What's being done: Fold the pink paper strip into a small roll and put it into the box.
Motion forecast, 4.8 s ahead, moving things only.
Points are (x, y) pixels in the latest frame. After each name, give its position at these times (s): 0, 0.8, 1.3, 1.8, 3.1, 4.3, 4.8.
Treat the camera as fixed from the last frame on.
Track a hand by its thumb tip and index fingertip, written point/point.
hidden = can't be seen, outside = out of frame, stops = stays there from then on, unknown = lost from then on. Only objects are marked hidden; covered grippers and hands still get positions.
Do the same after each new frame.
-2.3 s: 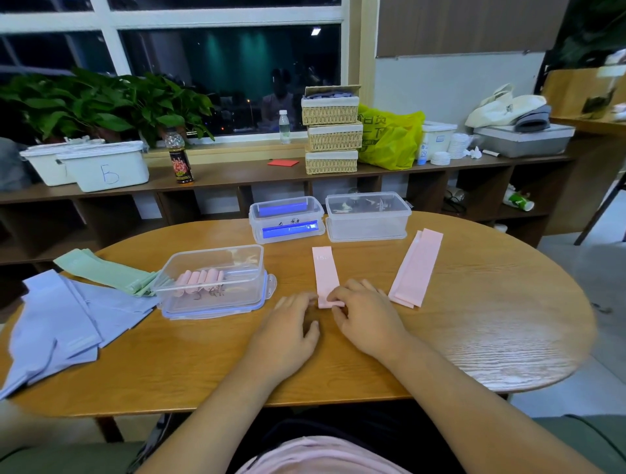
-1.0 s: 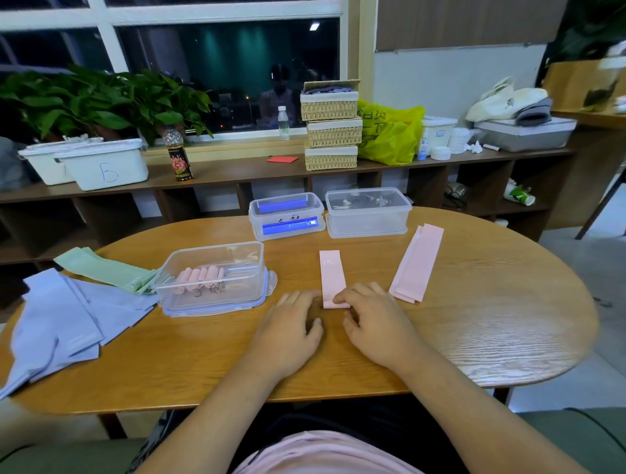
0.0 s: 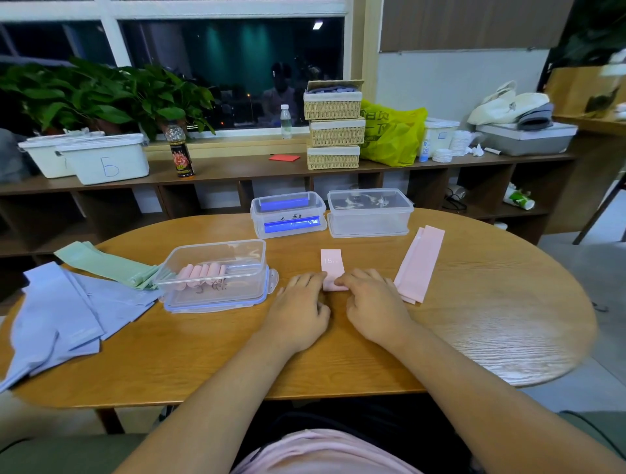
pink paper strip: (333, 271) (340, 292) (341, 292) (341, 287) (337, 264) (332, 286) (335, 284)
left hand: (321, 302)/(326, 274) (312, 307)/(323, 289) (319, 314)/(336, 299) (321, 309)/(333, 284) (319, 292)/(316, 260) (338, 300)/(336, 269) (339, 298)/(331, 276)
right hand: (352, 294)/(334, 280) (344, 311)/(343, 307) (353, 304)/(344, 290) (358, 308)/(344, 294) (345, 267)/(342, 257) (326, 285)/(319, 279) (328, 280)/(323, 277)

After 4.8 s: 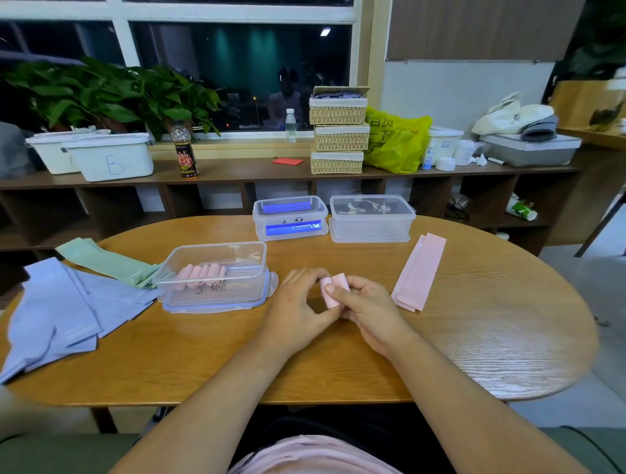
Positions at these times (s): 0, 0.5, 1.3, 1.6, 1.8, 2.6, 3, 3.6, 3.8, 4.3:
pink paper strip: (335, 289) (327, 288) (229, 259) (233, 272) (227, 272) (235, 271) stops
pink paper strip: (422, 272) (422, 272) (422, 272) (422, 272) (422, 272) (422, 272) (422, 272) (422, 267) (427, 257) (349, 261)
left hand: (338, 303)/(331, 281) (329, 303)/(322, 273) (178, 279)/(183, 279) (176, 278)/(181, 279) (177, 279)/(181, 281) (179, 277)/(184, 273) (259, 296)/(262, 291) (339, 309)/(343, 307) (336, 306)/(340, 299) (328, 282)/(319, 257)
right hand: (328, 285)/(323, 282) (325, 284)/(322, 279) (232, 255)/(234, 254) (231, 258)/(233, 253) (228, 260)/(230, 255) (237, 253)/(237, 255) (290, 276)/(288, 280) (414, 296)/(407, 292) (414, 268)/(406, 272) (383, 188)/(365, 187)

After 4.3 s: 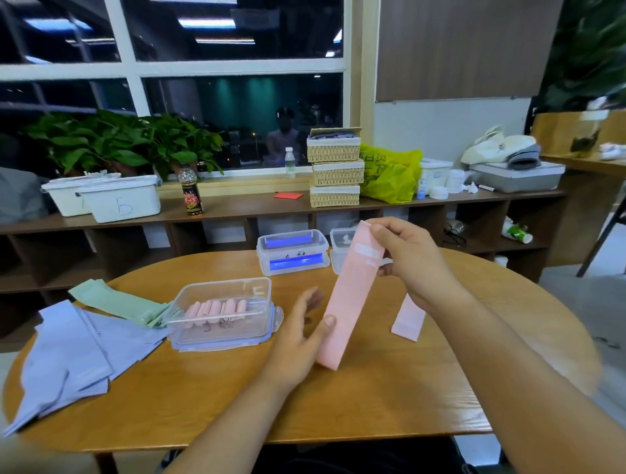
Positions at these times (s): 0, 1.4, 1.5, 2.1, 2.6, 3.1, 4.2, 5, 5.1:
pink paper strip: (351, 294) (336, 300) (337, 295) (345, 308) (352, 313) (334, 319) (333, 322) stops
left hand: (331, 316)/(322, 291) (314, 314)/(312, 309) (318, 309)/(313, 302) (321, 319)/(322, 308) (322, 333)/(327, 328) (314, 341)/(322, 334) (324, 365)/(331, 354) (328, 372)/(332, 369) (328, 372)/(331, 370)
right hand: (378, 227)/(362, 227) (366, 299)/(373, 298) (361, 295)/(371, 300) (372, 307)/(377, 298) (384, 351)/(373, 344) (346, 361)/(339, 357) (345, 361)/(340, 358) (348, 372)/(342, 370) (347, 374)/(342, 372)

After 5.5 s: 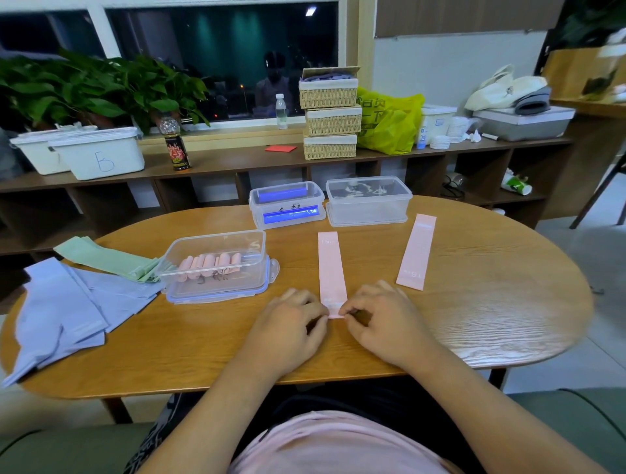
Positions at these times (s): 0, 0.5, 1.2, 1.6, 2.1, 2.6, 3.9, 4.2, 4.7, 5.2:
pink paper strip: (332, 274) (332, 273) (331, 269) (331, 267) (330, 265) (330, 263) (331, 271) (331, 269) (330, 266) (328, 261)
left hand: (325, 315)/(328, 315) (327, 318)/(335, 308) (326, 311)/(326, 282) (320, 310)/(330, 279) (321, 309)/(328, 282) (322, 307)/(328, 280) (318, 305)/(331, 288) (319, 302)/(330, 281) (319, 303)/(327, 277) (314, 297)/(309, 262)
right hand: (344, 314)/(338, 310) (345, 311)/(336, 307) (347, 311)/(331, 297) (340, 301)/(331, 296) (341, 296)/(328, 289) (350, 294)/(339, 288) (345, 298)/(343, 293) (351, 295)/(343, 286) (351, 293)/(340, 274) (342, 283)/(332, 269)

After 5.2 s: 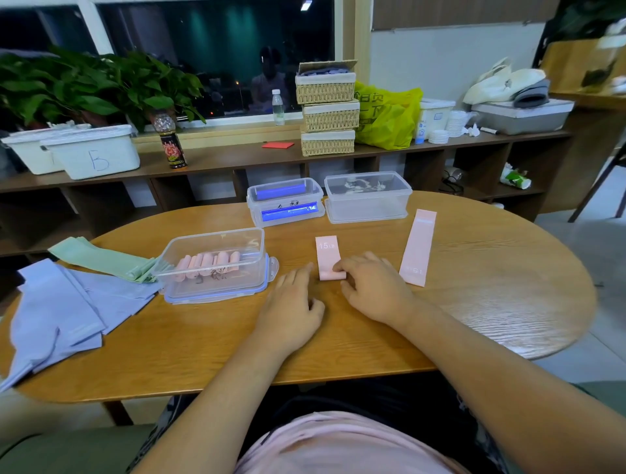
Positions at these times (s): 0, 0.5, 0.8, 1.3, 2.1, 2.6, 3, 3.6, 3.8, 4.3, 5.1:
pink paper strip: (329, 258) (333, 271) (334, 278) (334, 276) (331, 269) (328, 263) (324, 260) (328, 250) (336, 251) (325, 268) (326, 274)
left hand: (314, 296)/(309, 259) (313, 298)/(316, 268) (317, 301)/(328, 281) (322, 302)/(332, 281) (325, 295)/(327, 268) (321, 283)/(323, 259) (313, 282)/(313, 257) (304, 280)/(304, 250) (327, 280)/(313, 240) (336, 286)/(322, 250) (330, 288)/(325, 257)
right hand: (343, 280)/(333, 267) (345, 289)/(340, 281) (346, 297)/(337, 287) (360, 286)/(346, 282) (357, 288)/(341, 260) (352, 284)/(327, 268) (337, 275)/(325, 255) (336, 246)/(329, 244) (343, 251)/(331, 250) (332, 264)/(317, 266) (320, 276)/(314, 269)

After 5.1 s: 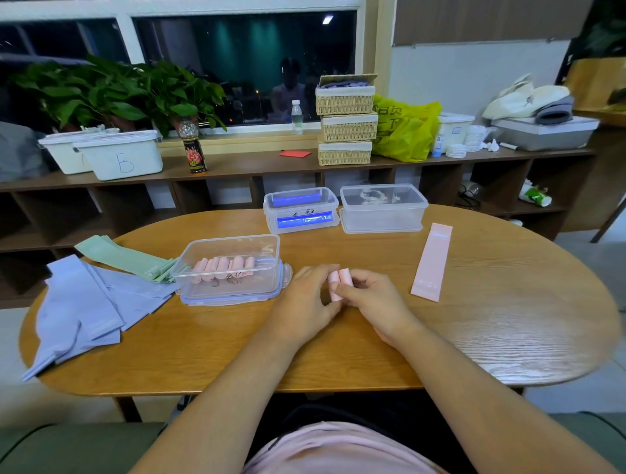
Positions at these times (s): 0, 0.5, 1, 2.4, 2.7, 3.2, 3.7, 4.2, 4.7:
pink paper strip: (339, 283) (338, 280) (296, 262) (251, 262) (249, 263) (256, 262) stops
pink paper strip: (432, 261) (432, 261) (432, 261) (432, 261) (432, 261) (432, 261) (436, 253) (411, 271) (320, 285)
left hand: (343, 297)/(339, 267) (340, 298)/(332, 264) (282, 282)/(276, 250) (217, 280)/(219, 273) (219, 282)/(220, 272) (284, 291)/(290, 274) (343, 297)/(347, 286) (332, 290)/(334, 280) (322, 285)/(323, 274)
right hand: (333, 285)/(328, 277) (336, 281)/(333, 274) (291, 263)/(292, 257) (253, 253)/(252, 254) (252, 246)/(252, 250) (324, 262)/(320, 265) (418, 293)/(412, 283) (351, 248)/(349, 242) (369, 275)/(357, 272)

